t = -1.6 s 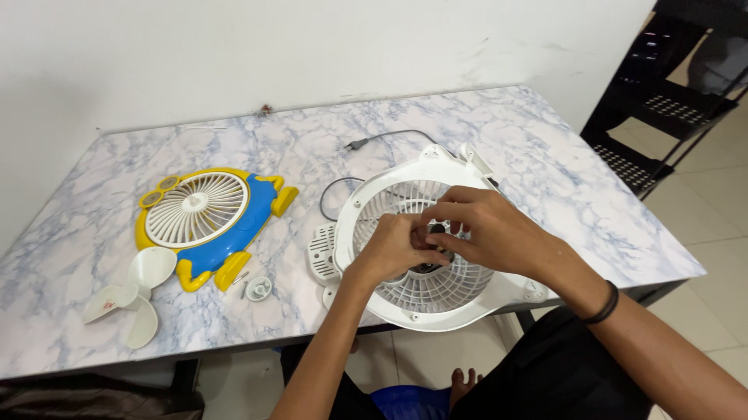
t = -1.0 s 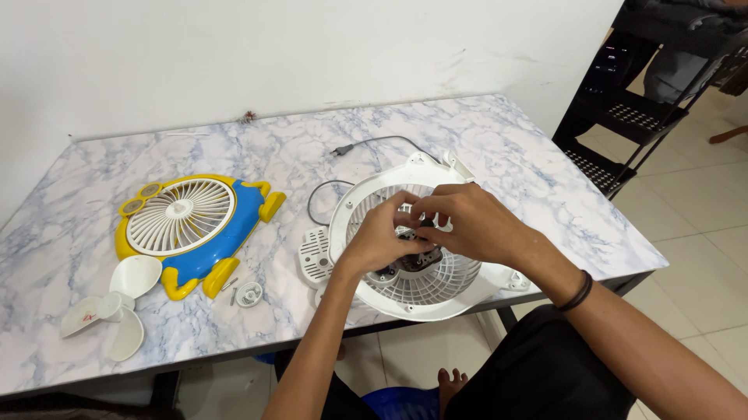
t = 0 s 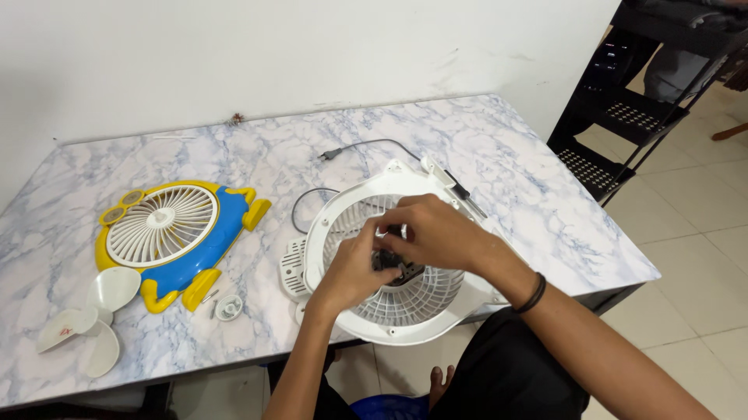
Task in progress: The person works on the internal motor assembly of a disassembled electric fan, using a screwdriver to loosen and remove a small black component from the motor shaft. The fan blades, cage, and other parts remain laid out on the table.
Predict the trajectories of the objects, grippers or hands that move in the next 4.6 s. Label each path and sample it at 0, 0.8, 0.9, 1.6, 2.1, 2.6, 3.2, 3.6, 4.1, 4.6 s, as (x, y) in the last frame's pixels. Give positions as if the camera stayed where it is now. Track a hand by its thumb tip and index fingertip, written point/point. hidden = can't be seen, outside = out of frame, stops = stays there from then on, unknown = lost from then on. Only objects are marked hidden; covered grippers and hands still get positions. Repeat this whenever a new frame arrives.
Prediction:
small black-handled screwdriver: (394, 232) (371, 240) (368, 241) (378, 250) (382, 265) (377, 265) (379, 262) (379, 264) (383, 262) (380, 270)
left hand: (399, 273)/(388, 222) (352, 274)/(360, 230) (346, 279)/(354, 232) (376, 275)/(365, 216) (387, 281)/(375, 238) (386, 285)/(377, 237) (386, 286)/(375, 245) (389, 288)/(376, 247) (382, 289)/(377, 244) (385, 292)/(372, 249)
right hand: (386, 243)/(376, 229) (369, 247)/(350, 237) (367, 249)/(351, 237) (378, 264)/(362, 247) (380, 264)/(374, 245) (388, 271)/(371, 261) (383, 275)/(373, 258) (381, 276)/(369, 252) (383, 278)/(372, 264) (387, 283)/(368, 264)

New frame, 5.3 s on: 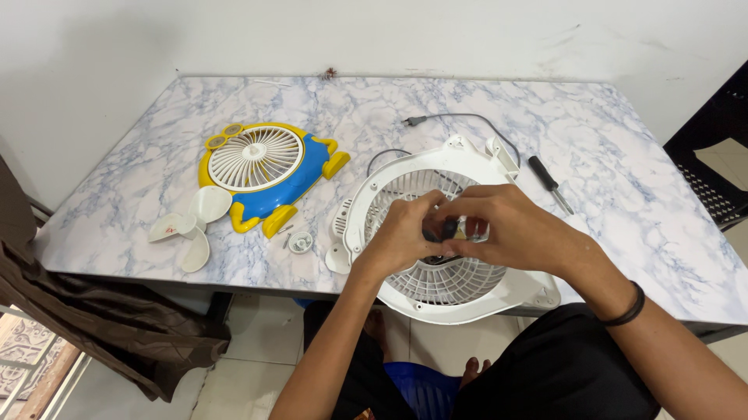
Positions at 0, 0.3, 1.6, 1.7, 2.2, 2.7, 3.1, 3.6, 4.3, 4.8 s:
right hand: (453, 249)/(437, 227) (454, 246)/(435, 226) (454, 247)/(437, 222) (457, 243)/(438, 223) (454, 242)/(436, 222) (455, 233)/(440, 218) (458, 234)/(441, 220) (462, 233)/(447, 207) (452, 225)/(441, 211) (455, 222)/(443, 213)

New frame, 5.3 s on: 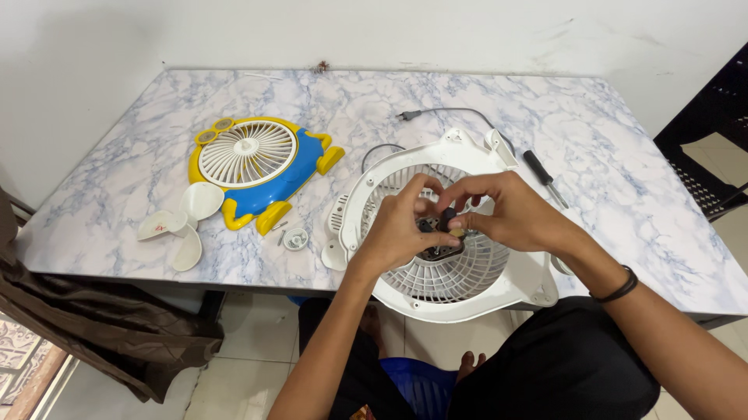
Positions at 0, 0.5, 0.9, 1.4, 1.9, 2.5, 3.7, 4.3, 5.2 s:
small black-handled screwdriver: (446, 219) (447, 220) (445, 220) (471, 189) (482, 189) (489, 195) (489, 199) stops
black motor bracket: (425, 226) (425, 226) (425, 226) (429, 231) hidden hidden (447, 245) (450, 243) (453, 222)
left hand: (457, 246)/(440, 195) (462, 246)/(447, 189) (461, 246)/(448, 190) (432, 243)/(439, 226) (428, 248)/(439, 249) (437, 253)/(457, 238) (429, 263)/(452, 248) (433, 254)/(447, 247) (456, 233)/(456, 217)
right hand: (451, 228)/(440, 212) (457, 231)/(437, 219) (451, 229)/(436, 209) (477, 189)/(464, 167) (483, 181)/(474, 161) (489, 185)/(482, 169) (486, 193)/(482, 179) (484, 198)/(483, 184) (483, 199)/(484, 187)

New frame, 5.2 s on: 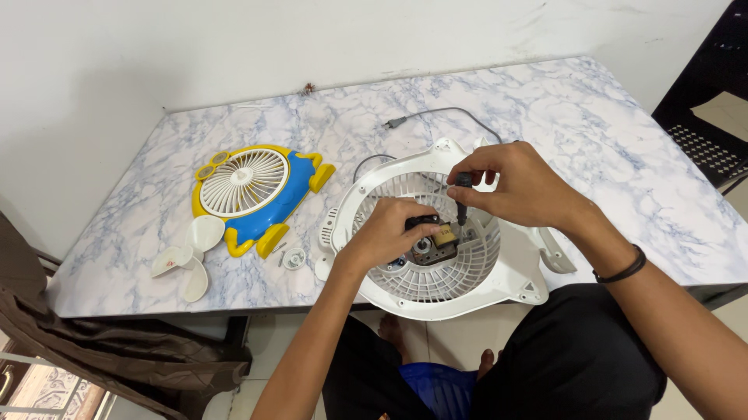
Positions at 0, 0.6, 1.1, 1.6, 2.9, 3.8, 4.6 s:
small black-handled screwdriver: (463, 196) (478, 157) (461, 204) stops
black motor bracket: (423, 222) (417, 219) (415, 211) (425, 220) (415, 207) stops
left hand: (438, 230)/(437, 215) (428, 234)/(428, 212) (430, 225)/(425, 206) (430, 233)/(420, 220) (414, 212)/(412, 205) stops
right hand: (453, 195)/(454, 183) (468, 159)/(457, 153) (444, 223)/(439, 212) (443, 229)/(445, 219) (427, 214)/(431, 209) stops

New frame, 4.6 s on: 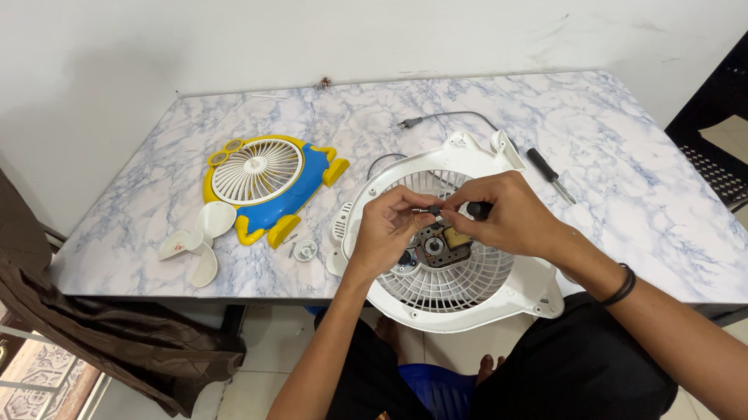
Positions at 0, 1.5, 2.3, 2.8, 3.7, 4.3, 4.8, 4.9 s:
small black-handled screwdriver: (478, 210) (469, 213) (469, 218) (469, 218) (484, 205) (484, 203) stops
black motor bracket: (434, 210) (445, 206) (439, 215) (438, 215) (453, 195) stops
long silver screw: hidden (427, 206) (422, 219) (421, 221) (440, 200) stops
left hand: (433, 218)/(430, 207) (429, 210)/(428, 201) (426, 222)/(401, 224) (423, 223)/(402, 224) (438, 203)/(436, 196) (438, 203)/(420, 205) (441, 201)/(443, 198) (438, 207)/(438, 203)
right hand: (447, 219)/(448, 213) (444, 221)/(443, 198) (438, 234)/(441, 207) (439, 233)/(442, 211) (451, 212)/(456, 197) (452, 211)/(461, 193) stops

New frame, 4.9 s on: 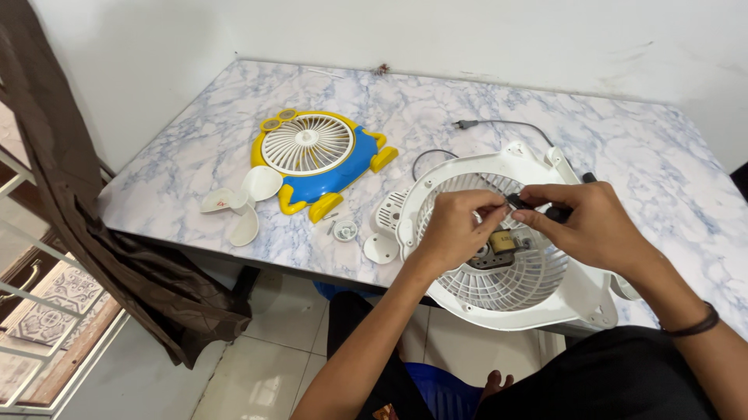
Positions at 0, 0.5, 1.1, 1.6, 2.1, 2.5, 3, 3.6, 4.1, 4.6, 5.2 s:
small black-handled screwdriver: (556, 213) (546, 223) (553, 219) (552, 220) (552, 217) (554, 216) (567, 207) (591, 191) (592, 184) (583, 194) (510, 185)
black motor bracket: (517, 202) (514, 210) (518, 207) (516, 210) (516, 204) (515, 204) (538, 189) (560, 175) (557, 171) (548, 181) (478, 177)
long silver screw: (506, 205) (501, 214) (503, 209) (500, 212) (498, 208) (498, 207) (495, 197) (336, 185) (312, 221) (318, 222) (330, 223)
left hand: (503, 211)/(503, 207) (502, 218)/(486, 219) (502, 219)/(506, 204) (500, 218)/(496, 210) (497, 211)/(501, 229) (492, 205)/(488, 236) (493, 201)/(499, 219) (332, 190)/(335, 181) (316, 223)/(311, 217) (318, 224)/(315, 219) (321, 228)/(319, 223)
right hand: (518, 217)/(523, 198) (512, 224)/(512, 203) (517, 224)/(517, 198) (515, 224)/(511, 198) (518, 219)/(515, 194) (516, 215)/(509, 191) (539, 205)/(535, 187) (557, 178)/(556, 166) (561, 172)/(559, 161) (547, 187)/(549, 170) (473, 194)/(476, 174)

